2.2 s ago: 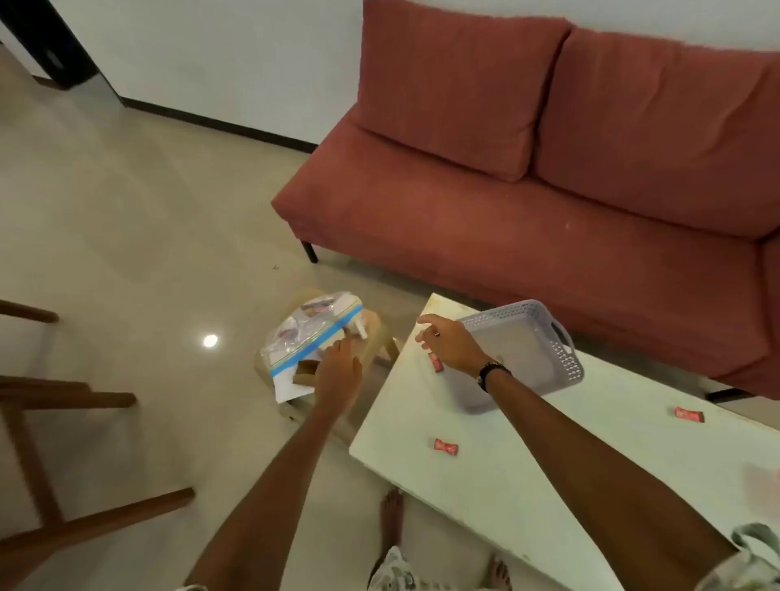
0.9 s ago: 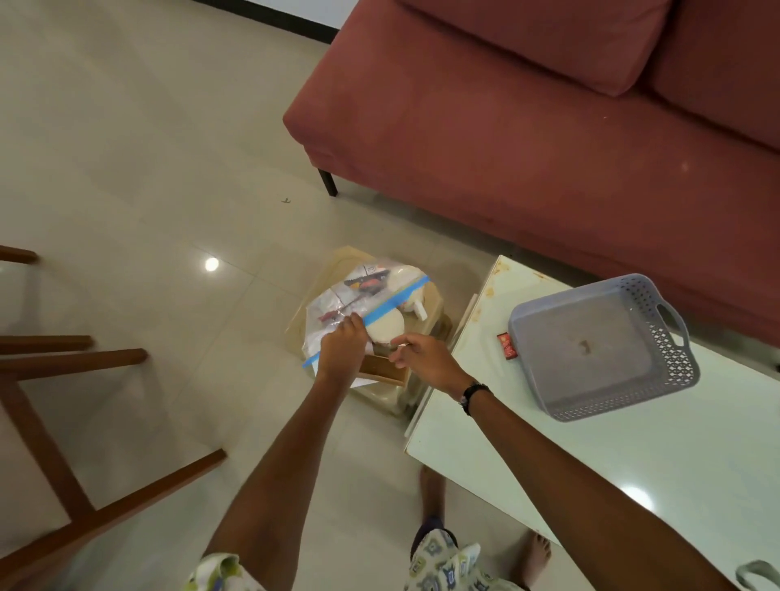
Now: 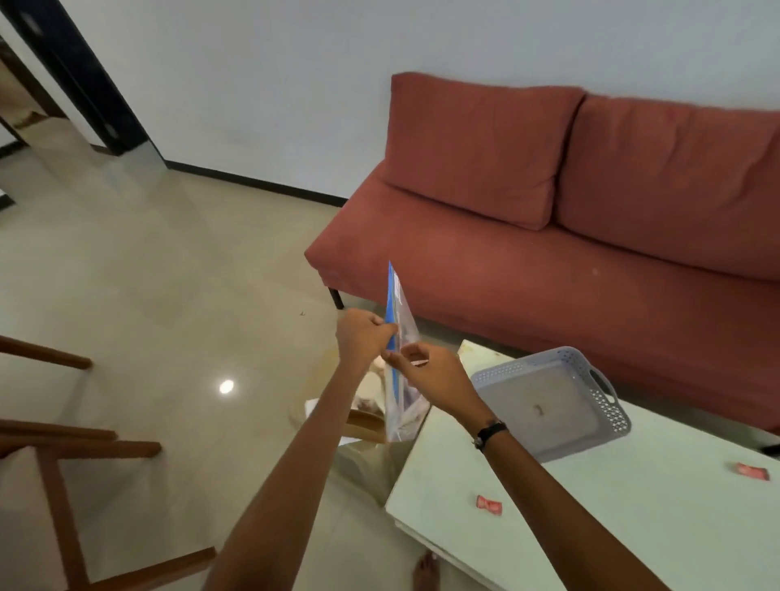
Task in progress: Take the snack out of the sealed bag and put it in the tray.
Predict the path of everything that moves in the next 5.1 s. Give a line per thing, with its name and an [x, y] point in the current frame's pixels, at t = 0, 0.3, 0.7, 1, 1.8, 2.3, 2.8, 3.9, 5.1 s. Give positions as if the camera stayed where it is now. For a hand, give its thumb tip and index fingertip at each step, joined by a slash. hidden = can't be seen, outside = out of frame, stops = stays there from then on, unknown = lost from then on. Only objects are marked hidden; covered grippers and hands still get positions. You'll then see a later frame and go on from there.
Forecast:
clear zip bag with blue seal: [400, 359] [540, 450] outside outside outside [749, 553] outside outside outside
left hand: [395, 327]/[386, 342] [514, 382]/[507, 398] [661, 460]/[652, 487] [689, 504]/[696, 525] [736, 533]/[728, 537] [721, 521]/[705, 512] [741, 563]/outside [740, 579]/outside [688, 517]/[684, 535]
right hand: [385, 353]/[395, 357] [533, 417]/[546, 446] [658, 495]/[659, 497] [705, 551]/[703, 553] [731, 565]/[764, 579] [731, 564]/[750, 579] [755, 578]/outside [750, 546]/[746, 543] [722, 544]/[708, 543]

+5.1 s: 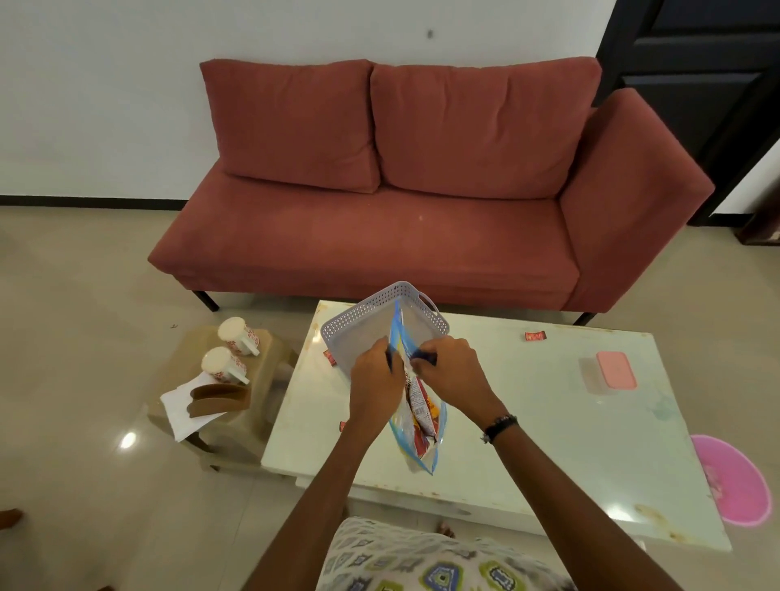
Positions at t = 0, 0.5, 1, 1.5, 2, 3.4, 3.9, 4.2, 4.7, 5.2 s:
clear zip bag with blue seal: [417, 400] [426, 407] [434, 400] [410, 404] [444, 398] [349, 408] [361, 421] [368, 378] [378, 316] [379, 297]
red and yellow aloo bhujia packet: [422, 409] [427, 411] [433, 412] [435, 391] [440, 405] [351, 381] [316, 330] [334, 313] [390, 261] [421, 291]
dark salted peanuts packet: hidden hidden [406, 379] [414, 370] [414, 369] hidden hidden hidden hidden [363, 292]
red and yellow aloo bhujia packet: hidden hidden [412, 421] [417, 420] [421, 420] [338, 417] [348, 423] [356, 389] [366, 344] [374, 308]
left hand: [395, 347]/[394, 360] [404, 344]/[401, 356] [387, 333]/[388, 355] [376, 357]/[364, 371] [399, 347]/[399, 363] [315, 350]/[321, 365] [340, 362]/[343, 358] unknown
right hand: [416, 357]/[415, 362] [413, 332]/[412, 336] [443, 336]/[442, 335] [418, 331]/[420, 341] [462, 343]/[464, 340] [374, 389]/[369, 381] [347, 341]/[348, 322] [377, 305]/[367, 300] [394, 255]/[412, 246] [415, 297]/[429, 283]

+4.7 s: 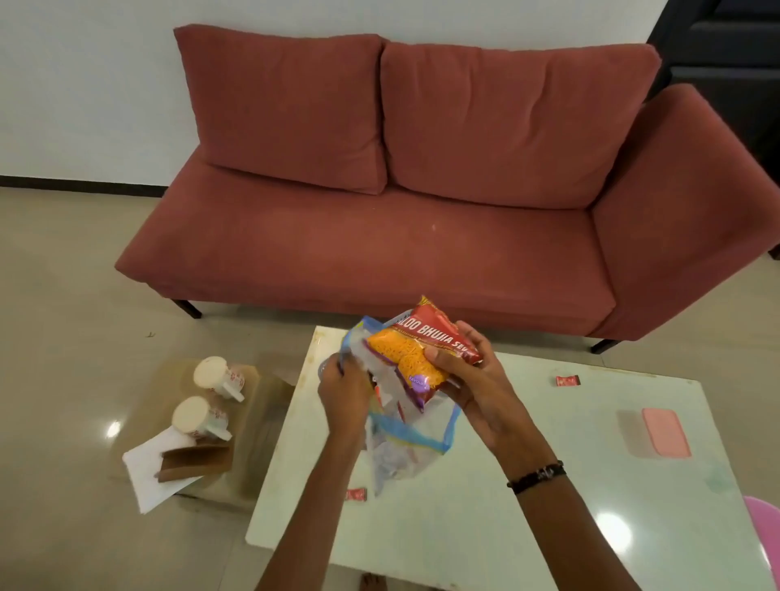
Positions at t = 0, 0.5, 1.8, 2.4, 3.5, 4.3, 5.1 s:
clear zip bag with blue seal: [402, 417] [395, 362] [394, 374] [393, 385] [387, 379] [377, 392] [381, 398]
red and yellow aloo bhujia packet: [422, 349] [441, 335] [424, 334] stops
dark salted peanuts packet: hidden [375, 354] hidden [374, 378] [443, 364] [450, 366] [450, 366]
red and yellow aloo bhujia packet: [382, 440] [389, 380] [380, 397] [383, 396] [392, 392] [378, 399] [375, 403]
left hand: [345, 350]/[362, 364] [355, 336]/[361, 352] [369, 366]/[368, 362] [362, 371]/[360, 368] [357, 370]/[352, 364] [363, 382]/[353, 374] [348, 384]/[341, 375]
right hand: [433, 354]/[451, 323] [434, 343]/[451, 327] [376, 402]/[373, 394] [374, 378]/[382, 373] [450, 354]/[462, 364] [381, 365]/[380, 359] [382, 398]/[373, 398]

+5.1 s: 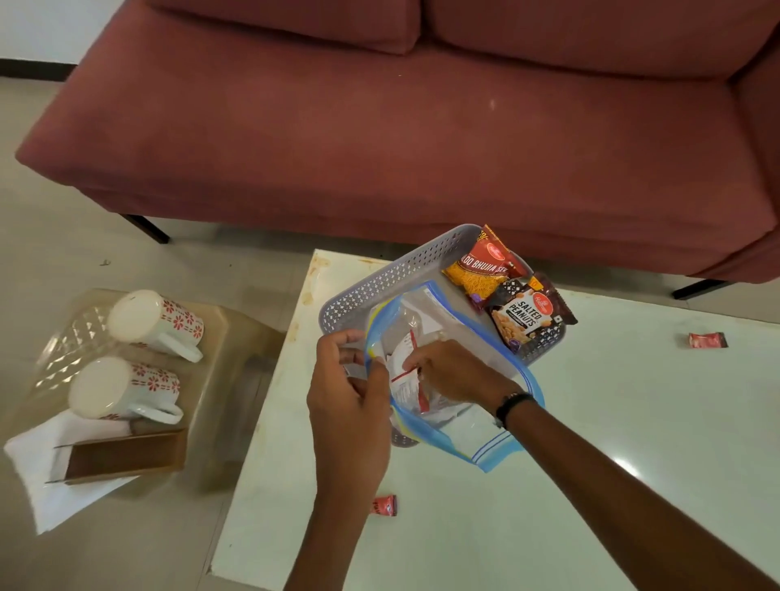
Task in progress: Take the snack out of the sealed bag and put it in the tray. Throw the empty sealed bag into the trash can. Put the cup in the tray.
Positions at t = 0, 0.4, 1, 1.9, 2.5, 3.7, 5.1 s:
clear zip bag with blue seal: [448, 380] [421, 344] [409, 350] [489, 340] outside outside outside
red and yellow aloo bhujia packet: [414, 372] [417, 351] [511, 269] [485, 306] stops
left hand: [380, 351]/[365, 331] [370, 338]/[349, 319] [325, 349]/[311, 326] [399, 351]/[372, 316] outside/[770, 385] outside outside
right hand: [429, 365]/[411, 364] [428, 320]/[433, 322] [548, 240]/[544, 232] [461, 469]/[490, 353] outside outside outside

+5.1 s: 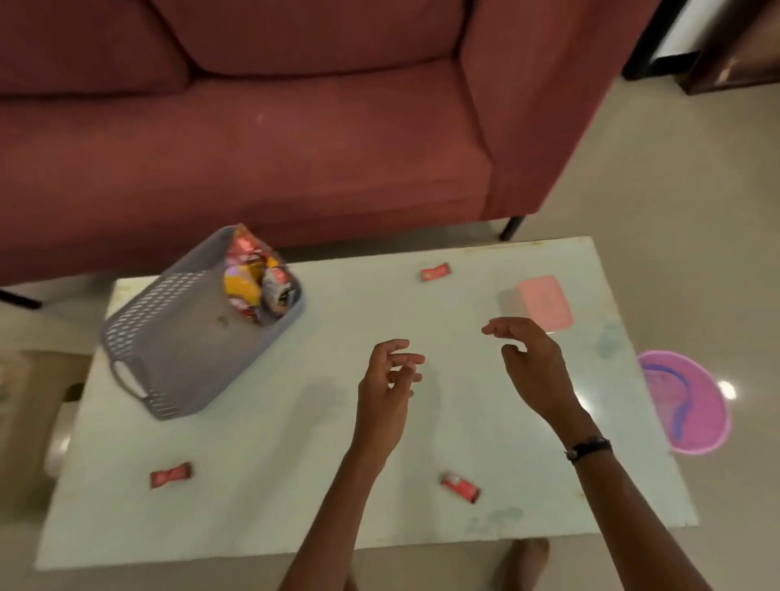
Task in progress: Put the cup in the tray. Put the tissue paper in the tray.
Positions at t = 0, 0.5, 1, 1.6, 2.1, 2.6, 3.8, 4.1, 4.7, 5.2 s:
white mug with red flowers: outside outside outside outside outside outside [205, 303] [204, 303] [208, 298] [208, 298]
white mug with red flowers: outside outside outside outside outside [2, 349] [246, 338] [251, 330] [263, 320] [263, 320]
left hand: [414, 363]/[415, 347] [132, 416]/[135, 404] outside outside outside outside [169, 321]/[178, 324] [169, 321]/[180, 326] [60, 368]/[66, 355] outside
right hand: [515, 356]/[489, 333] [239, 371]/[207, 367] [44, 408]/[15, 421] outside outside outside [193, 362]/[189, 356] [195, 353]/[202, 342] [142, 382]/[144, 359] outside

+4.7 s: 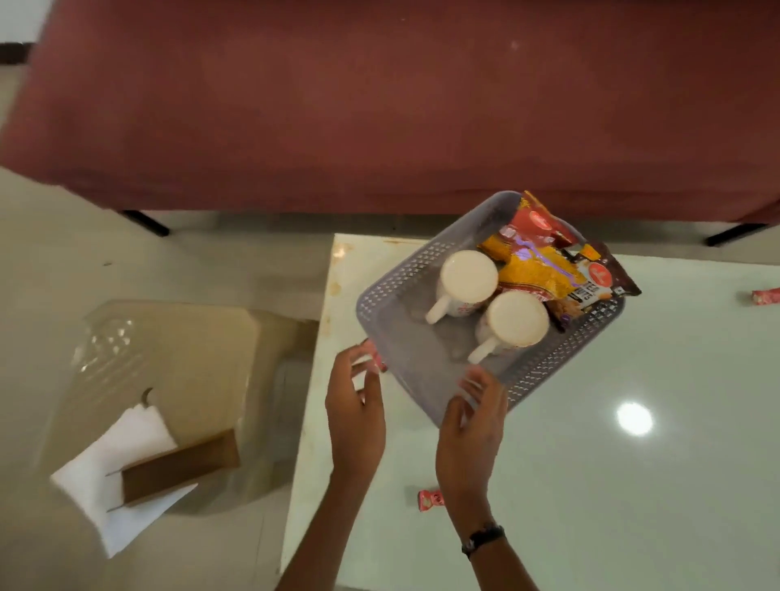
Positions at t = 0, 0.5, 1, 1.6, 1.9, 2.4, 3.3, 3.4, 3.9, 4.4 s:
brown wooden napkin holder: [179, 468] [191, 457] [191, 449] [426, 349] [423, 353] [425, 356] stops
stack of white tissue paper: [116, 478] [116, 478] [116, 478] [116, 478] [116, 478] [116, 478] [135, 469] [134, 469] [165, 442] [379, 400]
left hand: [370, 363]/[371, 345] [163, 509]/[113, 515] [159, 491]/[115, 476] [427, 386]/[402, 338] [425, 387]/[410, 350] [415, 387]/[401, 346] [109, 501]/[68, 516] [106, 499]/[76, 512] [132, 475]/[134, 448] [382, 410]/[365, 396]
right hand: [461, 397]/[468, 368] [190, 458]/[184, 429] [186, 454]/[170, 442] [456, 368]/[447, 352] [452, 363]/[446, 354] [447, 363]/[452, 342] [142, 474]/[165, 430] [144, 474]/[165, 427] [153, 437]/[196, 410] [374, 416]/[391, 397]

